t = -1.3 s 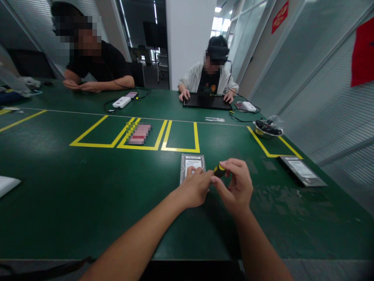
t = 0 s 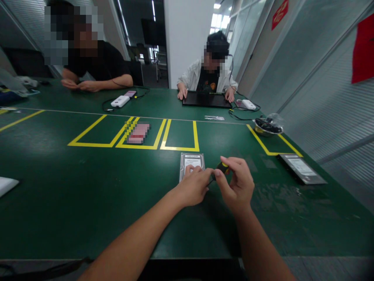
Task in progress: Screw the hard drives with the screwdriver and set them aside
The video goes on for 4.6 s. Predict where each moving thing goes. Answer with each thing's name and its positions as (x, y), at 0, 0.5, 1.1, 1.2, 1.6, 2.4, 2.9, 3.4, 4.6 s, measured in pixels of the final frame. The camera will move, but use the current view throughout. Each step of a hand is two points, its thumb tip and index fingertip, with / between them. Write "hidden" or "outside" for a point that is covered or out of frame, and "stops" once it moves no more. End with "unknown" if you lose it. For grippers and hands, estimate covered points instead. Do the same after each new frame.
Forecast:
left hand: (206, 187)/(214, 178) (203, 187)/(211, 171) (205, 187)/(213, 173) stops

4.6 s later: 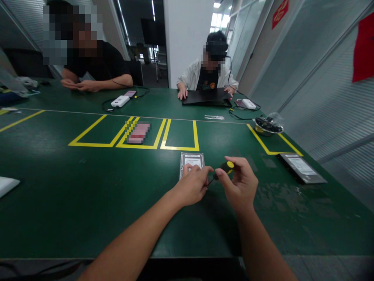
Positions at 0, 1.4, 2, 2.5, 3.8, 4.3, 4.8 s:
black and yellow screwdriver: (222, 170) (232, 168) (232, 168) (232, 167) (231, 168) (231, 167) (233, 165)
left hand: (205, 187)/(213, 173) (205, 185)/(215, 171) (205, 188)/(215, 171) (205, 186)/(215, 172) (206, 185)/(215, 172) (203, 175)/(207, 174) (171, 154)/(174, 158)
right hand: (219, 170)/(225, 159) (232, 164)/(241, 157) (232, 163)/(241, 156) (232, 163)/(240, 156) (230, 163)/(238, 156) (230, 162)/(237, 156) (229, 163)/(235, 158)

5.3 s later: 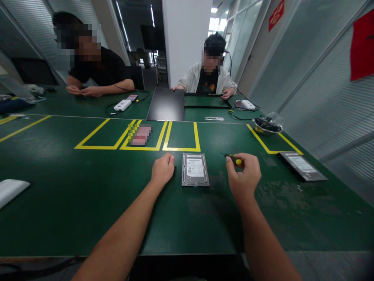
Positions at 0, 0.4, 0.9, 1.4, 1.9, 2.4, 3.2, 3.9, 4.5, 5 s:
black and yellow screwdriver: (233, 159) (231, 162) (227, 164) (226, 163) (228, 166) (228, 166) (228, 166) (228, 166) (228, 166) hidden
silver hard drive with white label: (195, 169) (195, 169) (195, 169) (195, 169) (195, 169) (194, 168) (197, 165) (198, 165) (198, 164) (211, 157)
left hand: (173, 157)/(173, 161) (173, 159)/(174, 161) (173, 158)/(174, 159) (176, 161)/(175, 162) (176, 161)/(174, 162) (179, 168)/(181, 158) (186, 176)/(181, 159) (187, 175)/(182, 159) (177, 169)/(178, 158) (177, 168)/(178, 158)
right hand: (231, 158)/(234, 157) (232, 163)/(232, 160) (227, 168)/(230, 164) (227, 168)/(229, 164) (214, 166)/(217, 160) (186, 176)/(195, 157) (186, 176)/(195, 160) (187, 177)/(201, 160) (193, 175)/(201, 159) (208, 166)/(216, 150)

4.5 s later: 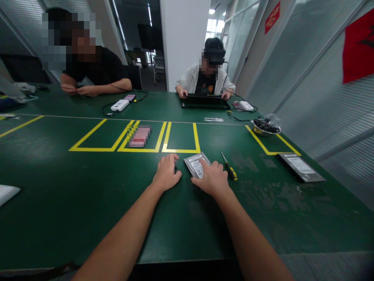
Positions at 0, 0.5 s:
silver hard drive with white label: (198, 165) (212, 159)
right hand: (194, 178)/(202, 161) (209, 169)/(217, 152)

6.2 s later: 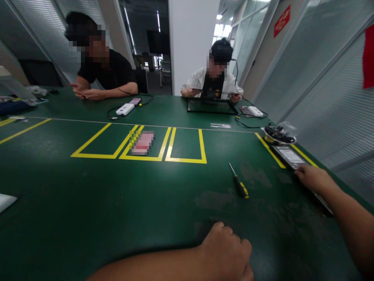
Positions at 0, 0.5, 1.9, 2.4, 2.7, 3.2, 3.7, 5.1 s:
right hand: (295, 171)/(298, 175) (295, 172)/(299, 176) (310, 190)/(316, 195) (314, 190)/(318, 197) (313, 191)/(317, 196) (313, 190)/(317, 197) (314, 190)/(316, 195) (333, 208)/(337, 217)

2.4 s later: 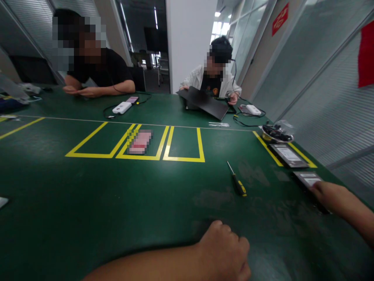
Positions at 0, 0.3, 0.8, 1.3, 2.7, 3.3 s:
right hand: (310, 187)/(314, 194) (309, 188)/(313, 193) (309, 188)/(313, 194) (310, 188)/(312, 193) (328, 205)/(333, 213) (331, 211)/(335, 218)

